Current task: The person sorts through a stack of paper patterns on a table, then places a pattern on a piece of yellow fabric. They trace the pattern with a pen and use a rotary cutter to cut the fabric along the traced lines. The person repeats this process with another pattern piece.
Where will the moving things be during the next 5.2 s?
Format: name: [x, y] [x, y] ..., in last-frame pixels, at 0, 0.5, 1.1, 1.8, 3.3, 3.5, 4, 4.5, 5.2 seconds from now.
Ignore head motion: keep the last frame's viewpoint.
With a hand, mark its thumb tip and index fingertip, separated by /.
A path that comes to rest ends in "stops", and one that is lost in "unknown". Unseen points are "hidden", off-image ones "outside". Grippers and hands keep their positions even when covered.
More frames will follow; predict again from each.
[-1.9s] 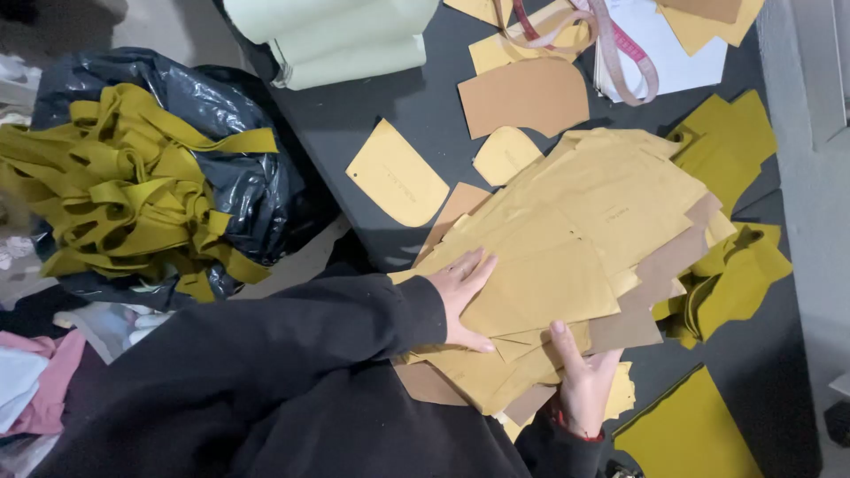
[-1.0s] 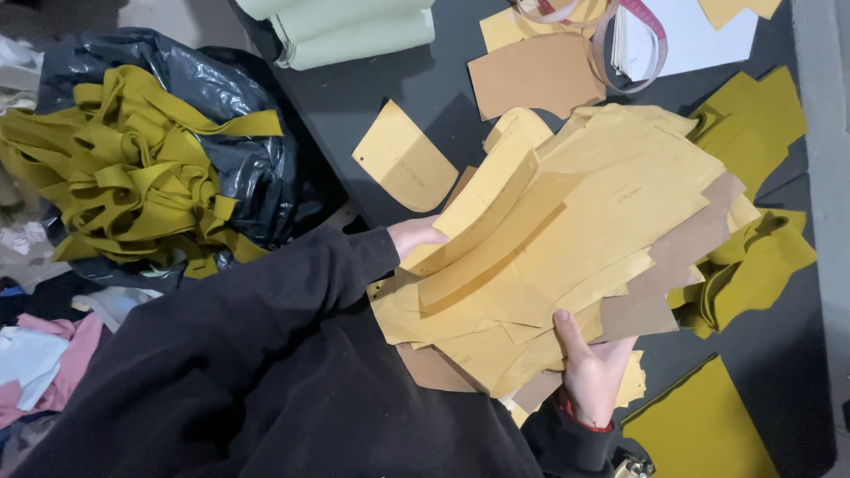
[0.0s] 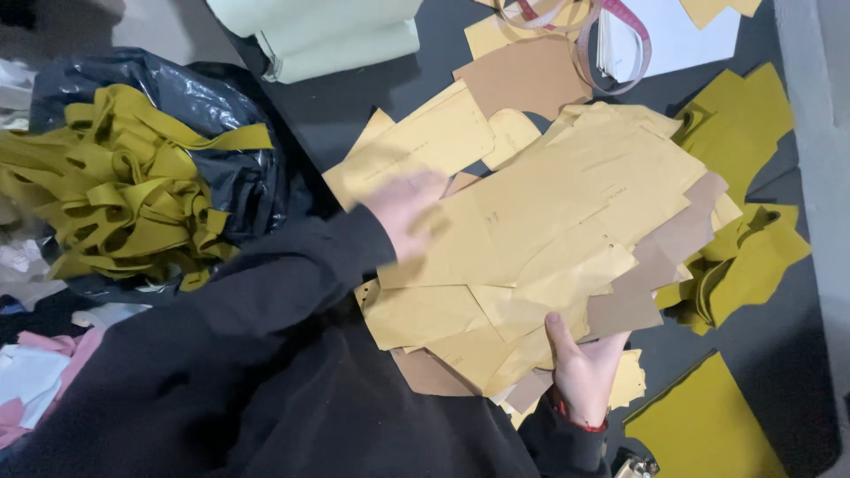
left hand: [425, 229]/[443, 180] [400, 215]/[432, 166] [461, 240]/[477, 180] [412, 199]/[427, 141] [408, 192]/[445, 115] [480, 224]/[503, 161] [458, 312]/[522, 245] [339, 174]/[377, 123] [448, 262]/[482, 198]
right hand: [550, 317]/[632, 285] [554, 315]/[631, 284] [554, 313]/[636, 281] [555, 313]/[629, 279] [551, 306]/[632, 274] [554, 305]/[622, 272] [558, 299]/[620, 272] [559, 297]/[615, 265] [554, 300]/[613, 269]

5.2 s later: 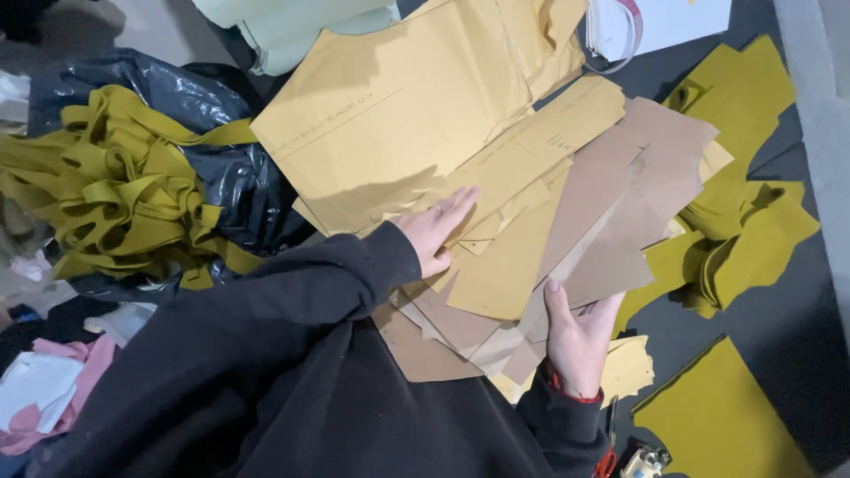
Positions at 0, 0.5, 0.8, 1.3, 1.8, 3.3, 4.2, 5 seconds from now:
left hand: [443, 253]/[473, 186] [388, 176]/[415, 151] [459, 222]/[480, 194] [393, 160]/[411, 123] [485, 243]/[536, 239] [447, 239]/[496, 211] [387, 174]/[398, 114] [431, 260]/[448, 180]

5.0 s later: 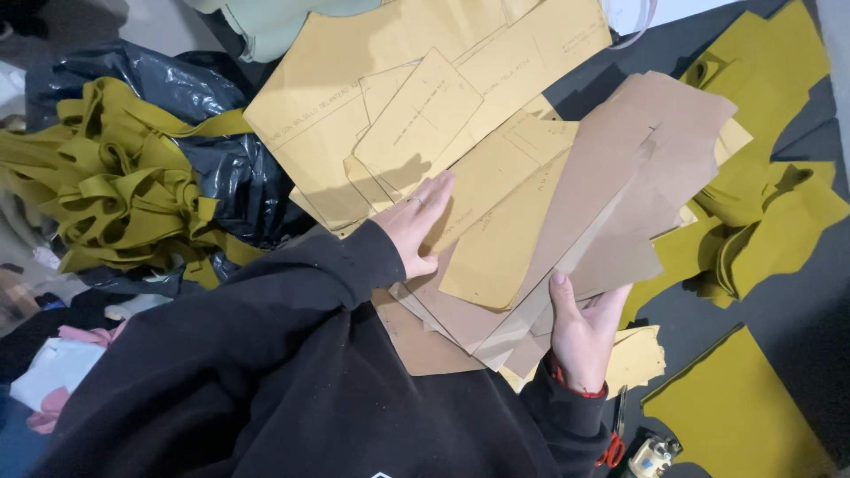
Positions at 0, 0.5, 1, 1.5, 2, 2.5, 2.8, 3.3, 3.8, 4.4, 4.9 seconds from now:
stack of yellow and brown paper patterns: [564, 219] [565, 217] [568, 218] [568, 221] [562, 224] [563, 221] [567, 220] [567, 219] [562, 224] [550, 217] [534, 210]
left hand: [432, 257]/[447, 174] [415, 246]/[450, 173] [426, 250]/[462, 187] [415, 199]/[417, 163] [402, 190]/[422, 160] [396, 234]/[449, 178] [404, 267]/[459, 212] [413, 219]/[432, 181] [382, 212]/[431, 155] [409, 213]/[424, 156] [350, 164]/[372, 140]
right hand: [555, 276]/[622, 241] [557, 274]/[623, 239] [558, 274]/[624, 240] [560, 276]/[626, 240] [557, 276]/[620, 241] [556, 273]/[615, 238] [558, 273]/[618, 237] [557, 272]/[621, 235] [556, 274]/[619, 239] [557, 272]/[623, 237] [578, 272]/[640, 241]

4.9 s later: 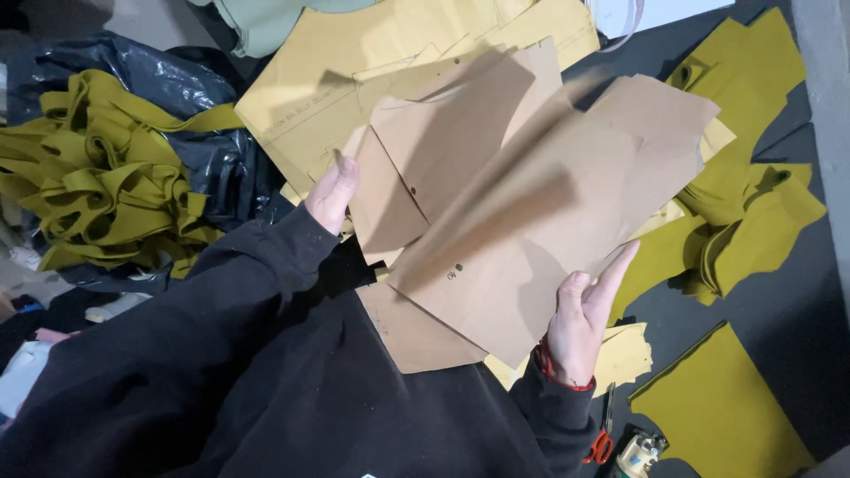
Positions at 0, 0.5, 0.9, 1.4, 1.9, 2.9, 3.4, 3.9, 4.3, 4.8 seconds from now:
stack of yellow and brown paper patterns: [531, 212] [518, 199] [504, 178] [490, 159] [481, 154] [459, 157] [429, 127] [450, 153] [481, 157] [464, 133]
small bundle of taped yellow patterns: [615, 356] [615, 356] [615, 356] [615, 356] [615, 356] [615, 356] [615, 356] [654, 418] [689, 440] [653, 434]
left hand: [348, 162]/[370, 139] [369, 162]/[373, 138] [361, 158]/[367, 130] [386, 179]/[379, 148] [501, 299]/[506, 287] [409, 178]/[400, 148] [381, 138]/[383, 138] [373, 143]/[378, 121] [416, 157]/[420, 128] [398, 148]/[401, 119]
right hand: [573, 275]/[634, 245] [561, 277]/[630, 247] [542, 275]/[631, 243] [541, 286]/[577, 234] [541, 280]/[552, 256] [484, 278]/[516, 234] [590, 364]/[605, 353] [583, 385]/[608, 400] [622, 412]/[643, 421] [628, 426]/[640, 416]

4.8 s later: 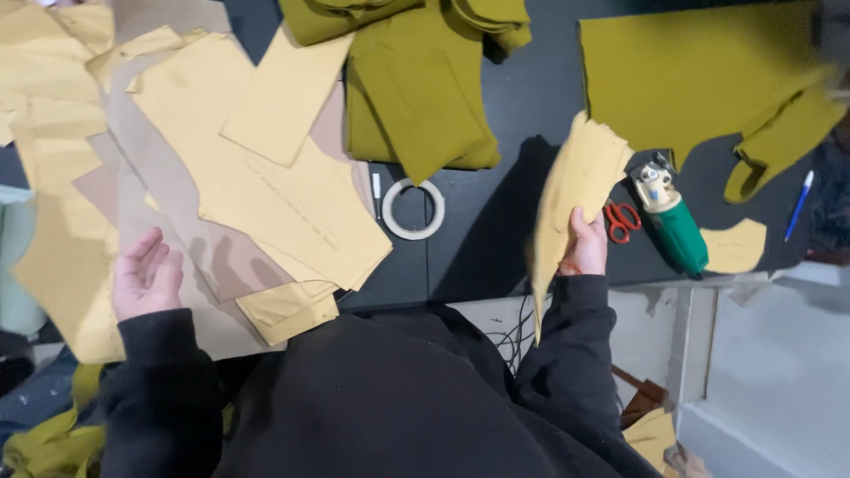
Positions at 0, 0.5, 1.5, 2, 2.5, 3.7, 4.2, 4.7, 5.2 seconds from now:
stack of yellow and brown paper patterns: [206, 186] [246, 193] [298, 72] [342, 111] [342, 113] [251, 139] [425, 80] stops
rectangular yellow paper pattern with two holes: hidden hidden hidden hidden [309, 203] [95, 229] [69, 178] [324, 171] [383, 251]
rectangular yellow paper pattern: hidden hidden hidden [234, 191] [219, 189] [83, 228] outside [119, 216] [99, 208]
small bundle of taped yellow patterns: [571, 206] [521, 191] stops
left hand: [173, 255]/[150, 236] [150, 272]/[91, 271] [343, 278]/[348, 260] [320, 245]/[317, 209] [292, 271]/[240, 212] [99, 290]/[64, 282] [52, 319]/[39, 302] [124, 300]/[106, 284] [349, 269]/[335, 220]
right hand: [578, 210]/[583, 191] [429, 184]/[431, 153] [303, 177]/[308, 111] [332, 184]/[332, 98] [339, 188]/[355, 104] [237, 176]/[199, 68] [199, 205]/[178, 160] [325, 190]/[322, 176] [415, 250]/[411, 220]

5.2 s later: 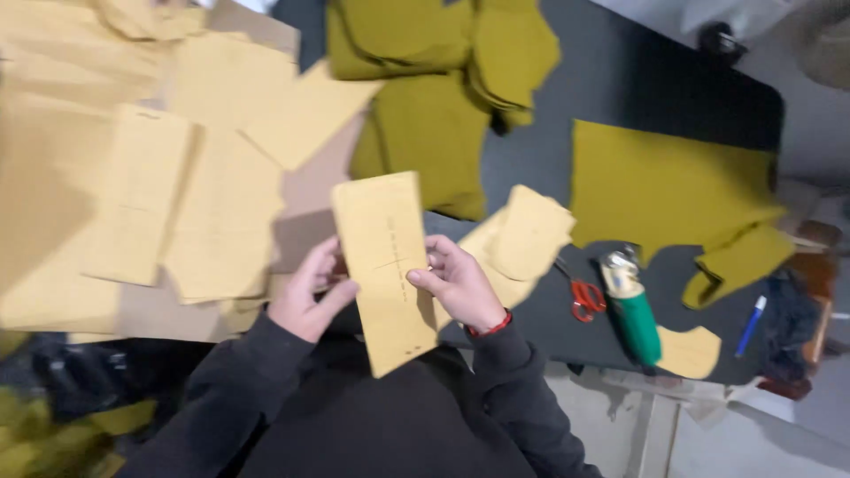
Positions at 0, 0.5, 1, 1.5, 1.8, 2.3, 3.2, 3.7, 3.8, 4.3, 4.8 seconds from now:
rectangular yellow paper pattern with two holes: [386, 270] [476, 243] [591, 189] [596, 162] [627, 143] [626, 154] [617, 145] [636, 138] stops
small bundle of taped yellow patterns: [505, 252] [505, 252] [505, 252] [505, 252] [505, 252] [524, 218] [537, 197] stops
green electric rotary cutter: [631, 308] [627, 266] [645, 301] stops
blue pen with white cap: [750, 327] [750, 327] [750, 327] [767, 341] [841, 318] [641, 188] [640, 183] [646, 180] [690, 172] [650, 148] [657, 232]
left hand: [355, 282]/[348, 236] [454, 252]/[453, 237] [579, 180]/[575, 176] [580, 157]/[567, 148] [596, 160]/[587, 132] [587, 200]/[588, 197] [586, 191]/[587, 182] [618, 180]/[624, 173] [624, 174]/[627, 171] [626, 198]/[633, 127] [611, 157]/[625, 127]
right hand: [414, 273]/[413, 245] [617, 283]/[660, 264] [667, 296]/[679, 293] [768, 324]/[775, 334] [816, 307]/[828, 306] [643, 186]/[655, 179] [638, 182]/[642, 174] [652, 176]/[654, 174] [693, 165]/[690, 168] [674, 122]/[676, 112] [678, 192]/[677, 184]

